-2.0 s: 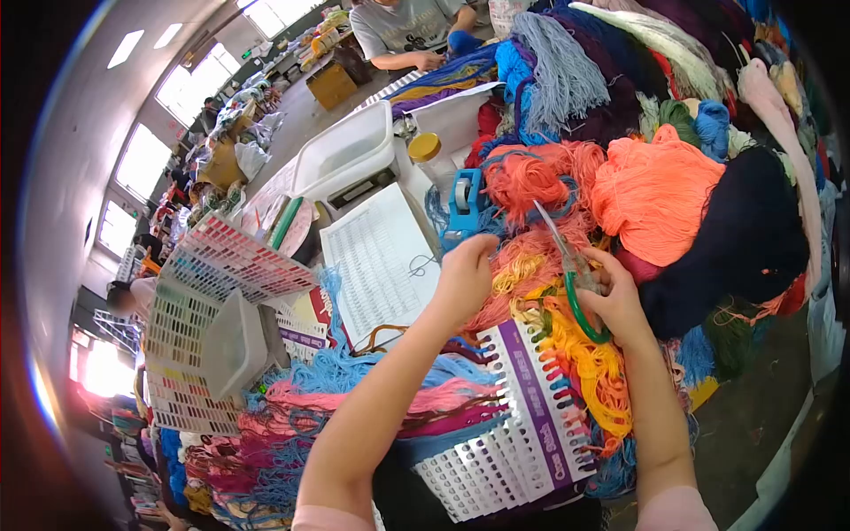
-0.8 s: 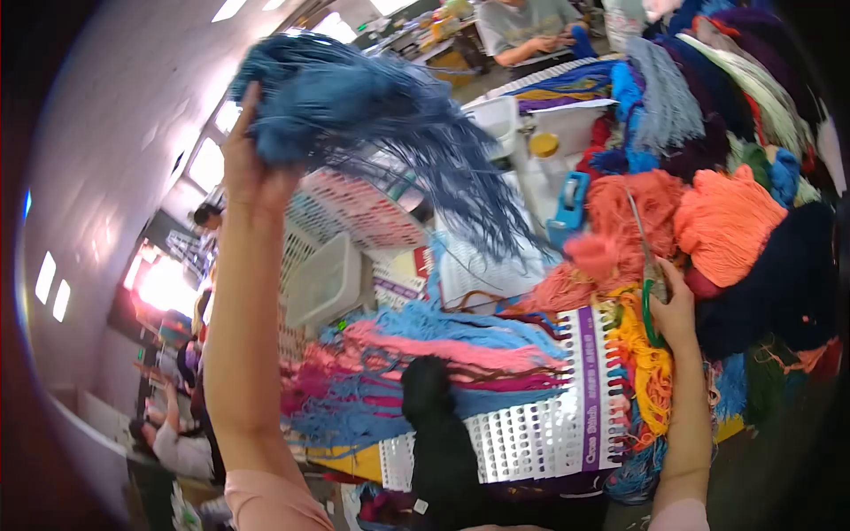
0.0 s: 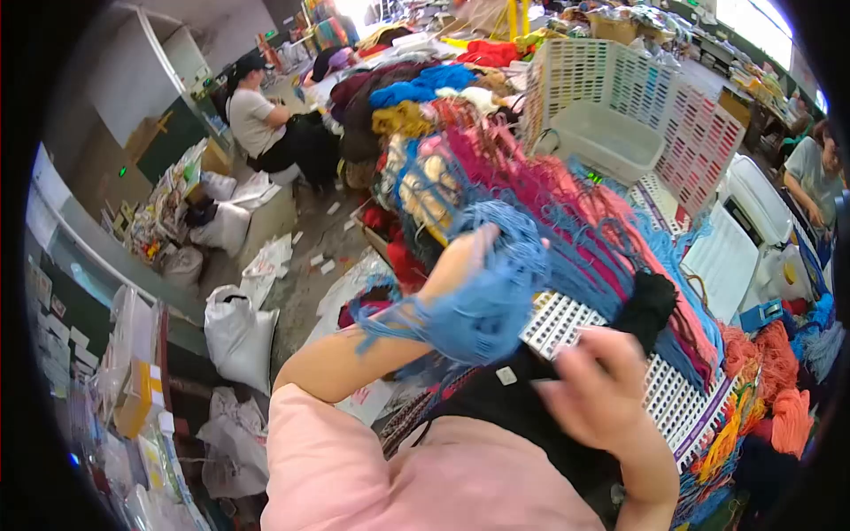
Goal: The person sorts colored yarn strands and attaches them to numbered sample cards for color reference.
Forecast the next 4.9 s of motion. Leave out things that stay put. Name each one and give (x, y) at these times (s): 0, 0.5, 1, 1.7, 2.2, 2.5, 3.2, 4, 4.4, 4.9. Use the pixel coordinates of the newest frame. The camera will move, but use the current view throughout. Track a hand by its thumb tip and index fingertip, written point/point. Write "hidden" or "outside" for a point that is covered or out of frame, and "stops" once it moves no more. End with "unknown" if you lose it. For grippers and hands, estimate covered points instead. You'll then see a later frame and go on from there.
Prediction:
steel-blue yarn skein: (481, 292) (432, 328) (342, 281) (381, 329) stops
dark green yarn skein: (635, 319) (635, 319) (635, 319) (635, 319) (635, 319) (626, 347) (496, 344) (467, 333) (511, 354) (445, 252)
left hand: (509, 235)/(528, 236) (381, 349)/(388, 312) (309, 249)/(304, 235) (464, 348)/(469, 342) (614, 332)/(622, 319) (631, 318)/(634, 300) (489, 341)/(511, 324) (440, 330)/(463, 310) (425, 352)/(471, 352) (306, 159)/(358, 131)
right hand: (556, 379)/(561, 355) (363, 307)/(358, 294) (459, 317)/(457, 304) (608, 365)/(609, 357) (653, 365)/(659, 358) (647, 335)/(659, 329) (513, 383)/(518, 371) (464, 361)/(495, 281) (527, 395)/(506, 381) (479, 409)/(483, 373)

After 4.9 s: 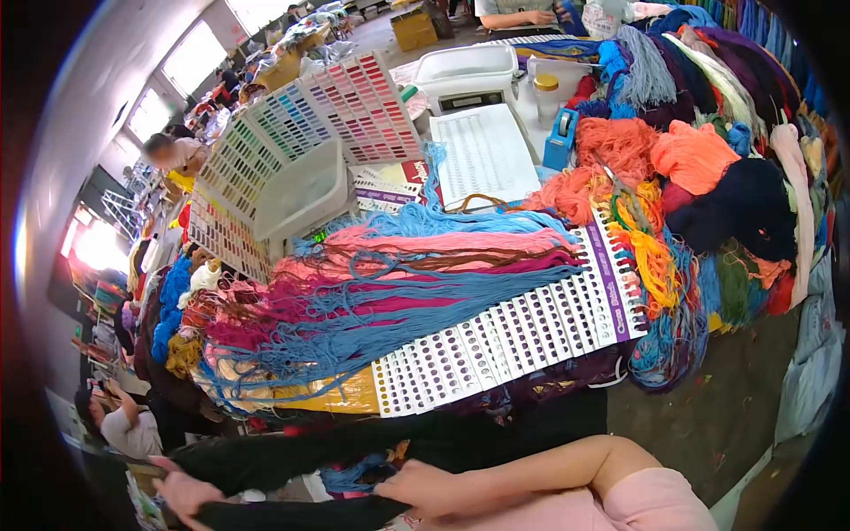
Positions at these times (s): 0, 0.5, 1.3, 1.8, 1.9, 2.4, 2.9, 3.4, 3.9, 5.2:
dark green yarn skein: (252, 467) (218, 477) (236, 473) (231, 465) (226, 460) (232, 457) (223, 460) (184, 460) (371, 437) (378, 443)
left hand: (153, 493)/(141, 468) (108, 449)/(106, 433) (104, 453)/(100, 439) (106, 443)/(103, 428) (105, 440)/(101, 426) (101, 421)/(107, 397) (104, 424)/(108, 406) (94, 427)/(99, 416) (358, 421)/(399, 406) (384, 428)/(411, 418)
right hand: (405, 516)/(379, 492) (427, 459)/(413, 445) outside outside/(624, 524) outside/(632, 527) outside (532, 497)/(513, 485) (414, 451)/(396, 437) (392, 433)/(389, 434) (413, 438)/(409, 437)

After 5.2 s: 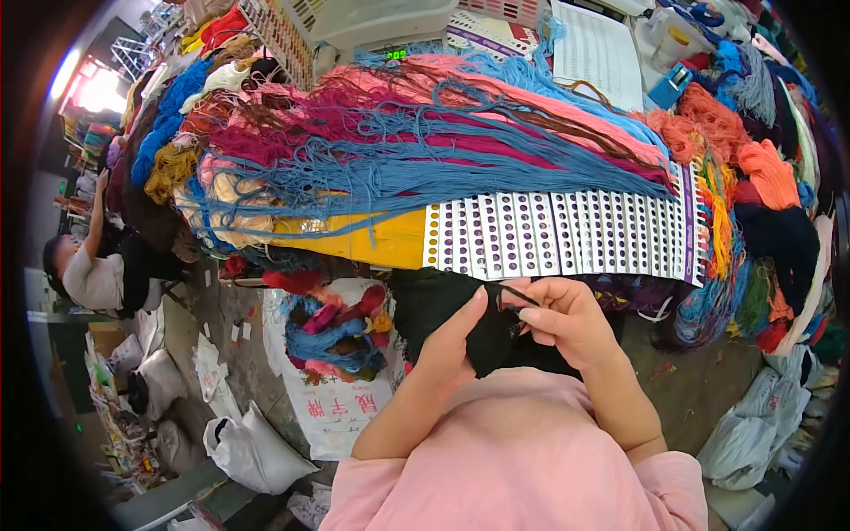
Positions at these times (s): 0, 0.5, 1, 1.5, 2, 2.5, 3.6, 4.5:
dark green yarn skein: (445, 312) (449, 311) (451, 311) (452, 311) (437, 300) (323, 281) (384, 222) (393, 223)
dark green yarn strand bundle: hidden hidden hidden hidden (530, 298) (578, 179) (508, 196) (510, 199)
left hand: (482, 290)/(518, 284) (487, 296)/(525, 287) (492, 298)/(520, 289) (497, 299)/(517, 286) (479, 301)/(484, 300) (339, 248)/(346, 250) (432, 212)/(433, 234) (430, 223)/(427, 236)
right hand: (527, 312)/(519, 309) (529, 313)/(518, 309) (529, 313)/(520, 311) (527, 318)/(526, 311) (552, 307)/(556, 306) (621, 172)/(618, 170) (436, 236)/(440, 208) (452, 214)/(449, 198)

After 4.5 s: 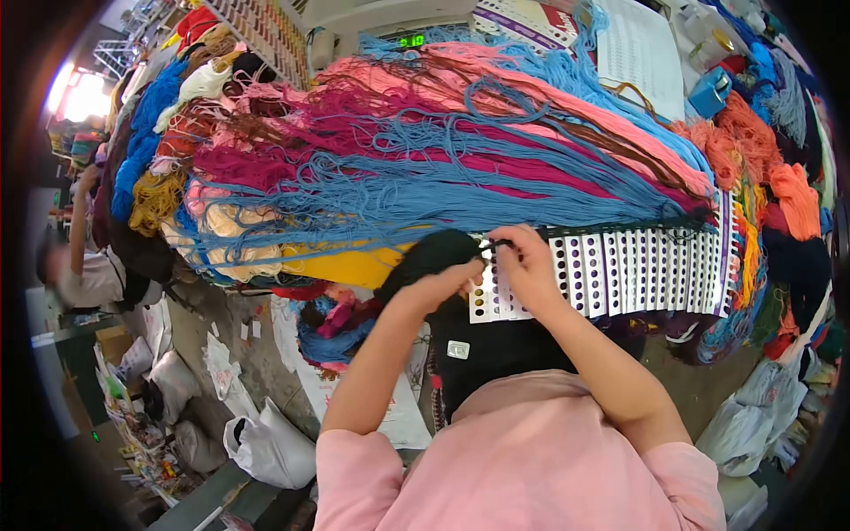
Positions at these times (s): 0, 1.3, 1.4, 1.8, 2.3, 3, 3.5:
dark green yarn skein: (428, 262) (491, 345) (495, 344) (506, 351) (495, 357) (484, 357) (488, 361)
dark green yarn strand bundle: (558, 232) (346, 254) stops
left hand: (469, 262)/(467, 276) (518, 337)/(542, 319) (525, 337)/(548, 321) (537, 342)/(558, 332) (546, 351)/(565, 341) (547, 347)/(564, 343) (523, 343)/(560, 341)
right hand: (497, 255)/(494, 236) (543, 339)/(531, 344) (547, 341)/(536, 345) (562, 357)/(554, 367) (580, 356)/(561, 361) (574, 359)/(563, 359) (587, 354)/(575, 352)

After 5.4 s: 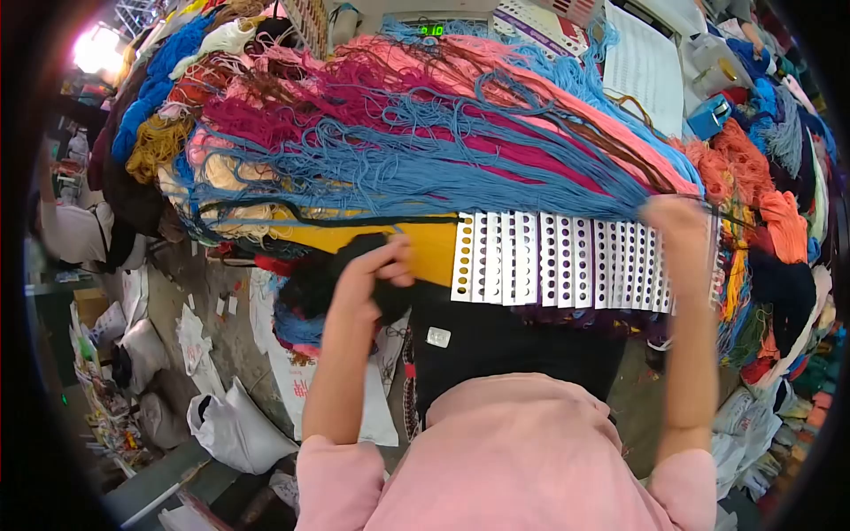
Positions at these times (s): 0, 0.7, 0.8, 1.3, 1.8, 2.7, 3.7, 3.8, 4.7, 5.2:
dark green yarn skein: (348, 276) (429, 231) (427, 229) (429, 225) (376, 227) (269, 246) (529, 358) (528, 357) (521, 365) (516, 362)
dark green yarn strand bundle: (624, 220) (575, 229) (574, 229) (566, 237) (472, 228) (334, 185) stops
left hand: (391, 236)/(409, 236) (484, 221)/(491, 241) (482, 219)/(489, 238) (478, 229)/(473, 249) (406, 240)/(403, 242) (213, 192)/(233, 193) (582, 362)/(594, 350) (574, 354)/(586, 344) (575, 363)/(590, 352) (568, 356)/(585, 352)
right hand: (658, 214)/(648, 210) (488, 256)/(492, 225) (488, 251)/(493, 222) (499, 235)/(505, 214) (487, 251)/(500, 215) (479, 251)/(494, 207) (587, 367)/(578, 366) (591, 370)/(584, 370) (596, 375)/(584, 367) (591, 379)/(583, 375)

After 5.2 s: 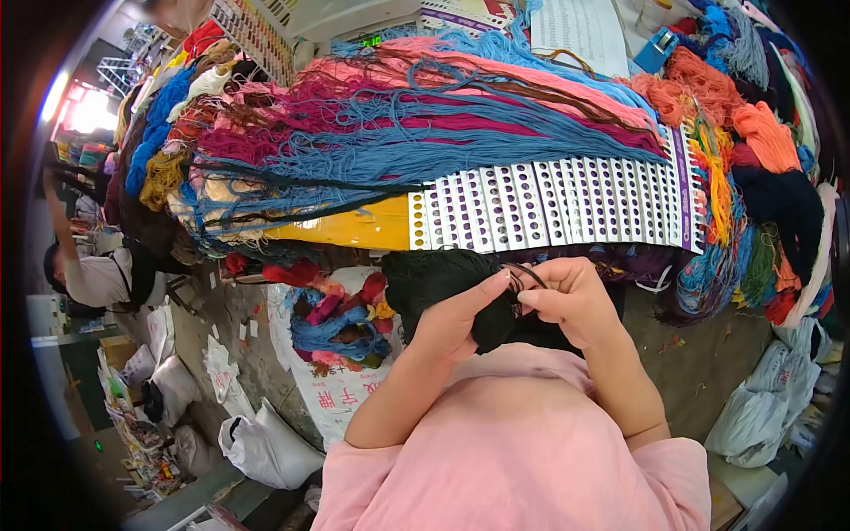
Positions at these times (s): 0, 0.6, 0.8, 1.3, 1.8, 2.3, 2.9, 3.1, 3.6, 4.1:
dark green yarn skein: (442, 284) (441, 282) (441, 278) (378, 271) (345, 224) (386, 201) (396, 194) (331, 207) (282, 265) (421, 268)
dark green yarn strand bundle: (527, 272) (519, 276) (518, 272) (503, 237) (534, 154) (524, 163) (528, 165) (445, 185) (300, 191) (300, 191)
left hand: (496, 273)/(521, 272) (490, 268)/(518, 266) (486, 263)/(516, 263) (338, 252)/(334, 251) (416, 188)/(426, 198) (437, 188)/(442, 205) (440, 199)/(445, 211) (337, 178)/(334, 196) (277, 257)/(286, 248) (433, 244)/(468, 233)
right hand: (528, 295)/(520, 293) (529, 291)/(520, 289) (530, 287)/(522, 285) (631, 216)/(625, 201) (485, 173)/(484, 169) (442, 214)/(443, 182) (451, 186)/(450, 173) (440, 210)/(447, 175) (479, 218)/(472, 198) (484, 248)/(481, 250)

